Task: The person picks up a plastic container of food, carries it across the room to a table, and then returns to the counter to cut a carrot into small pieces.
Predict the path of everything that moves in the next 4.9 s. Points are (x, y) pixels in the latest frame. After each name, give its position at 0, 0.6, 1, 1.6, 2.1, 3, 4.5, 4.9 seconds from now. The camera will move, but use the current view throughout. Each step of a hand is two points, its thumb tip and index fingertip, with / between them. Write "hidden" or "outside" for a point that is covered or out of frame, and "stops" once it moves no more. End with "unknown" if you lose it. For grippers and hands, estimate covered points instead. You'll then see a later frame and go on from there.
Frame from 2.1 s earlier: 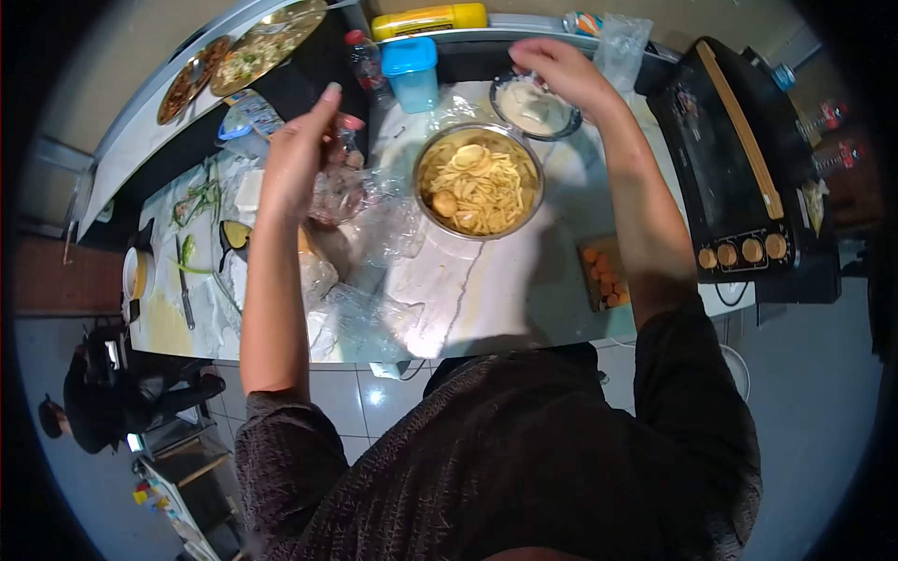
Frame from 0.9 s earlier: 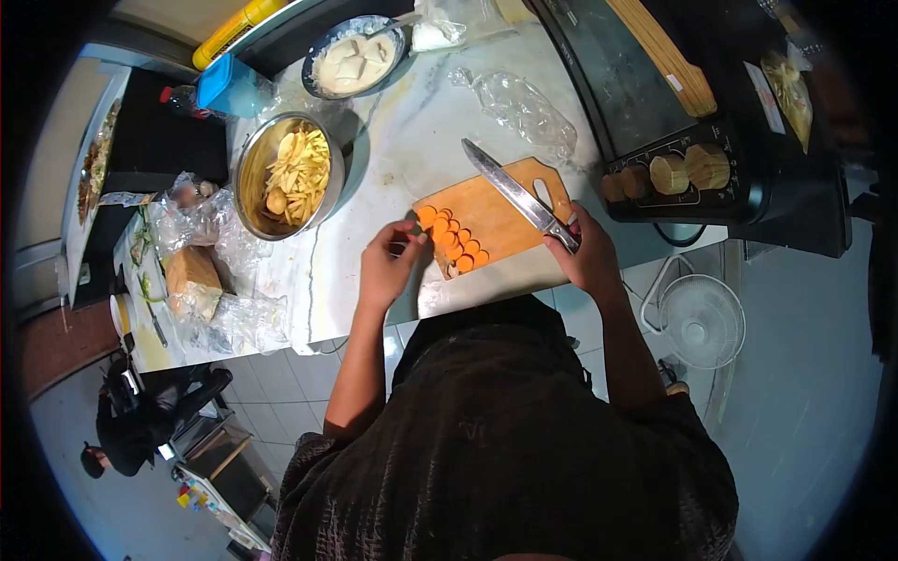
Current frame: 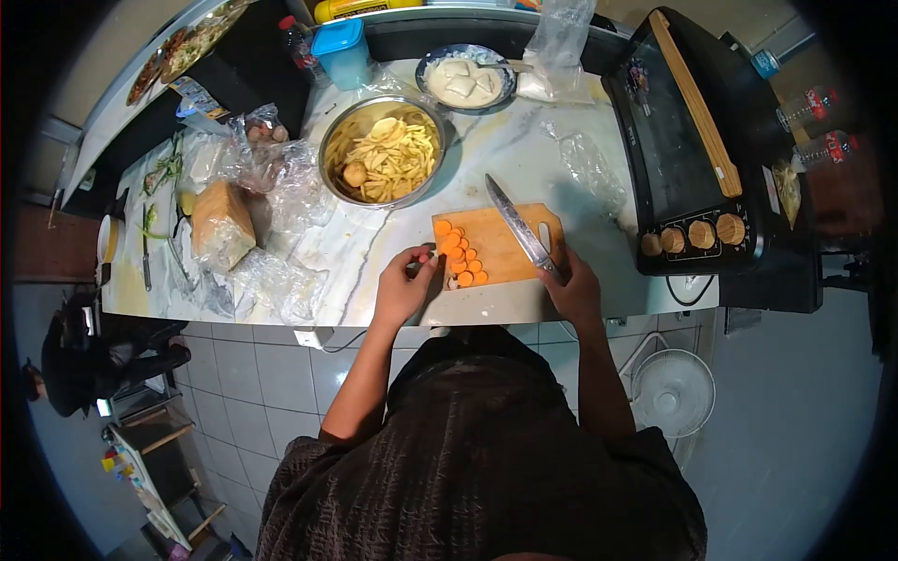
large kitchen knife: (525, 233) (545, 252) stops
left hand: (435, 257)/(426, 247) (481, 293)/(482, 283) (560, 398)/(555, 392) outside outside outside outside (179, 550)/(180, 547)
right hand: (543, 271)/(566, 244) (560, 323)/(584, 299) (570, 427)/(588, 413) outside outside outside (177, 558)/(176, 557) (163, 533)/(161, 530)

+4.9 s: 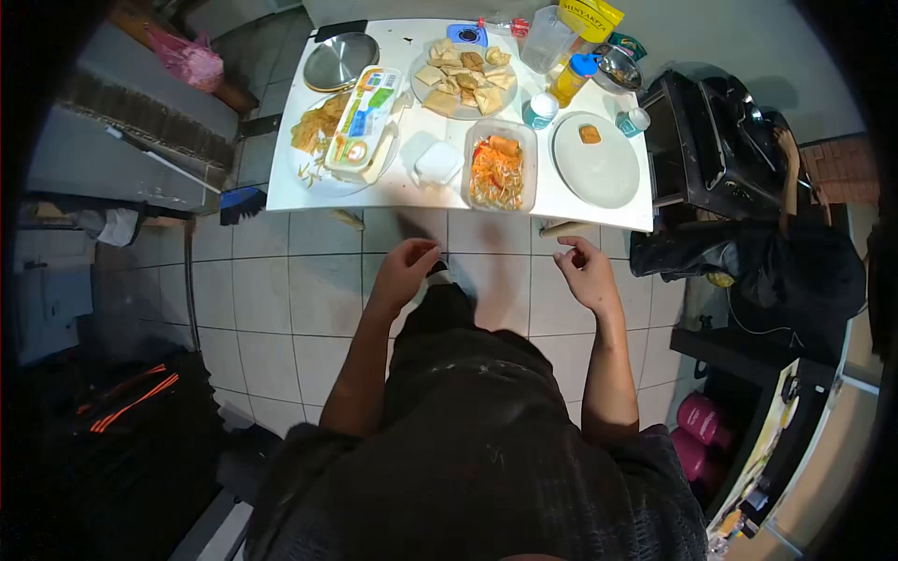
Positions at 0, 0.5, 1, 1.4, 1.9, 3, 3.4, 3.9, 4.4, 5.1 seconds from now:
clear plastic container of shredded vegetables: (498, 167) (500, 163) (543, 178) (568, 246) (533, 375) outside outside outside outside outside
left hand: (436, 247)/(436, 243) (479, 196)/(467, 200) (518, 221)/(510, 222) (532, 265)/(526, 255) (506, 406)/(502, 381) outside outside outside outside outside
right hand: (558, 253)/(560, 240) (532, 183)/(541, 188) (576, 187)/(578, 189) (609, 257)/(609, 254) (583, 369)/(586, 367) (547, 539)/(527, 539) outside outside outside outside

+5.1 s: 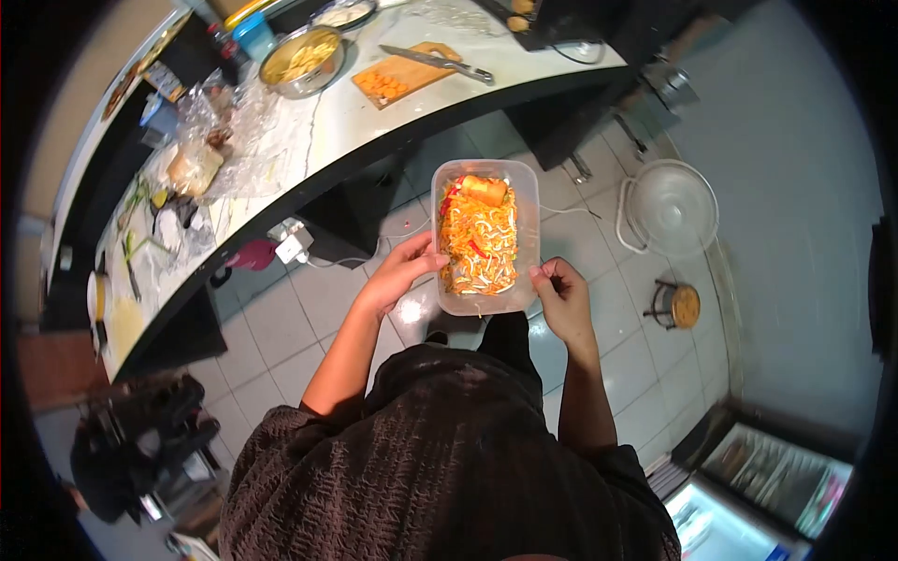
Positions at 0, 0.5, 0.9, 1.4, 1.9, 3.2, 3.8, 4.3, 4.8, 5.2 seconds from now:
clear plastic container of shredded vegetables: (484, 236) (493, 117) (445, 49) (398, 7) outside (396, 23) stops
left hand: (444, 252)/(452, 233) (455, 129)/(450, 139) (293, 142)/(281, 156) (163, 165)/(157, 182) (166, 150)/(164, 168) (272, 112)/(276, 124) (325, 123)/(332, 129) (304, 257)/(300, 256) (320, 344)/(311, 339) (414, 329)/(399, 325)
right hand: (534, 264)/(540, 277) (546, 127)/(556, 132) (499, 50)/(499, 55) (444, 4)/(444, 6) outside (424, 8)/(424, 7) (467, 12)/outside (435, 98)/(411, 66) (433, 175)/(399, 139) (524, 186)/(495, 167)

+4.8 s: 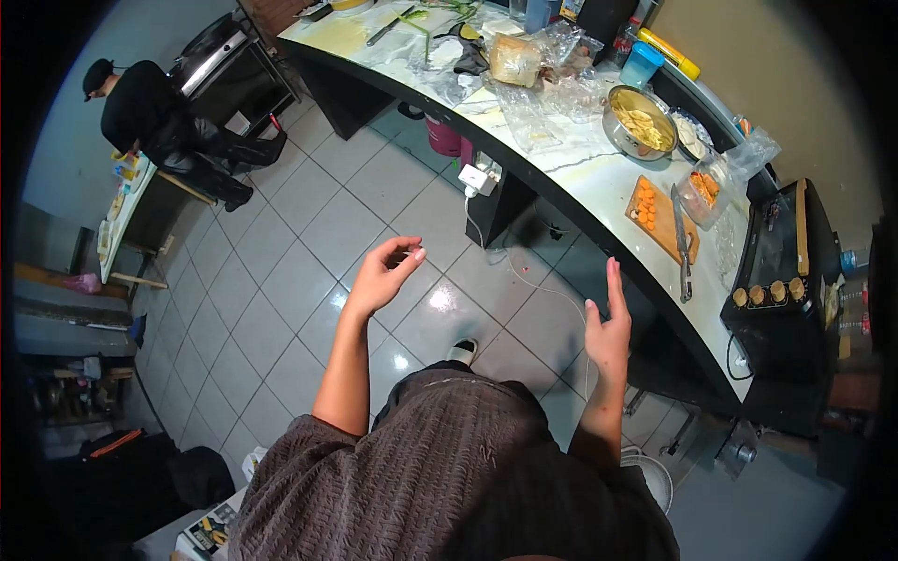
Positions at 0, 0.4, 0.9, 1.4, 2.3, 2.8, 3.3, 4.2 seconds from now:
left hand: (422, 251)/(420, 239) (469, 329)/(465, 313) (487, 428)/(481, 429) (494, 443)/(488, 435) (488, 448)/(482, 431) (530, 448)/(528, 426) (581, 400)/(583, 385) (580, 330)/(580, 318)
right hand: (593, 295)/(613, 257) (608, 369)/(616, 341) (605, 427)/(624, 399) (604, 432)/(612, 406) (593, 436)/(619, 405) (622, 441)/(642, 421) (640, 439)/(666, 419) (636, 413)/(667, 391)

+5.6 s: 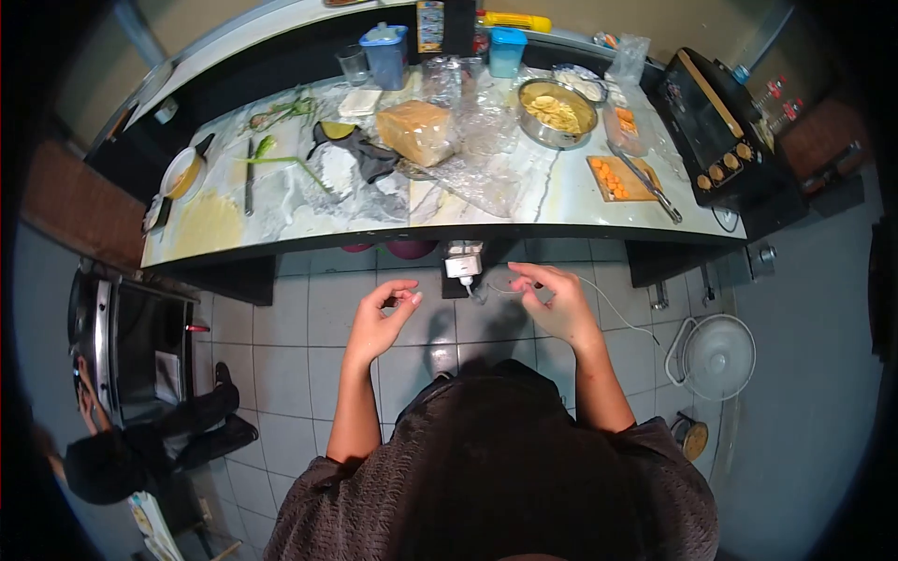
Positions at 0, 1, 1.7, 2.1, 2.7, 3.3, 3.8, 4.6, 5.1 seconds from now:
large kitchen knife: (645, 181) (645, 181) (643, 184) (646, 182) (635, 189) stops
left hand: (419, 297)/(415, 283) (600, 173)/(592, 169) (599, 160)/(591, 153) (627, 173)/(623, 162) (628, 179)/(622, 173) (621, 170)/(618, 166) (624, 161)/(616, 166) stops
right hand: (528, 283)/(516, 259) (673, 193)/(676, 182) (664, 200)/(667, 196) (670, 198)/(672, 201) (661, 203)/(663, 208) (661, 200)/(663, 208) (660, 201)/(661, 208) (650, 212)/(655, 216) (650, 208)/(656, 214)

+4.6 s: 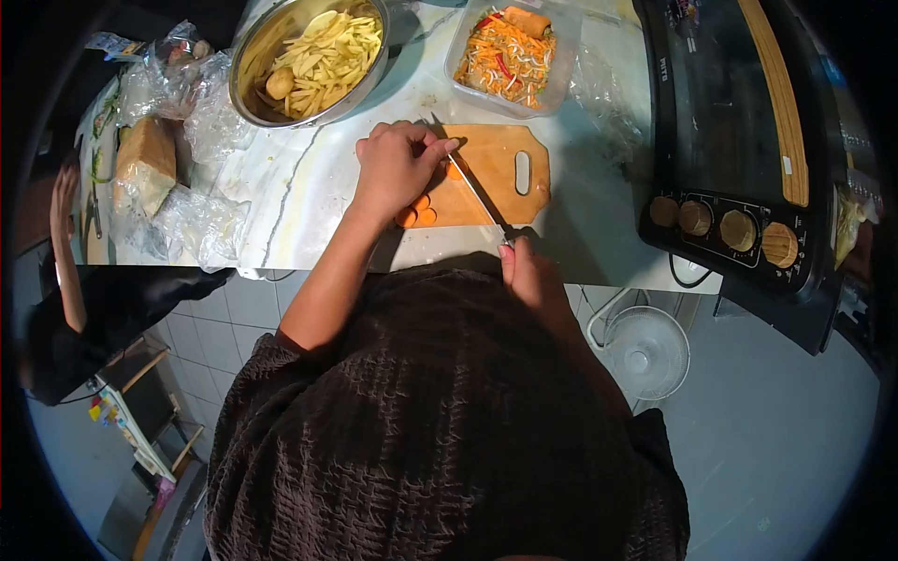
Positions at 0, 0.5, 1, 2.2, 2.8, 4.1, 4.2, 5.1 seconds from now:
large kitchen knife: (477, 189) (478, 190) (502, 200) (503, 184) (487, 185) (476, 178) stops
carrot slices: (432, 189) (433, 188) (451, 172) (471, 192) (462, 184) stops
left hand: (451, 143)/(432, 150) (456, 139)/(435, 146) (451, 190)/(447, 170) (476, 202)/(470, 183) (462, 183)/(449, 177) stops
right hand: (497, 245)/(513, 249) (496, 242)/(514, 248) (535, 258)/(543, 272) (525, 242)/(533, 254) (505, 240)/(513, 251) (488, 232)/(503, 243) stops

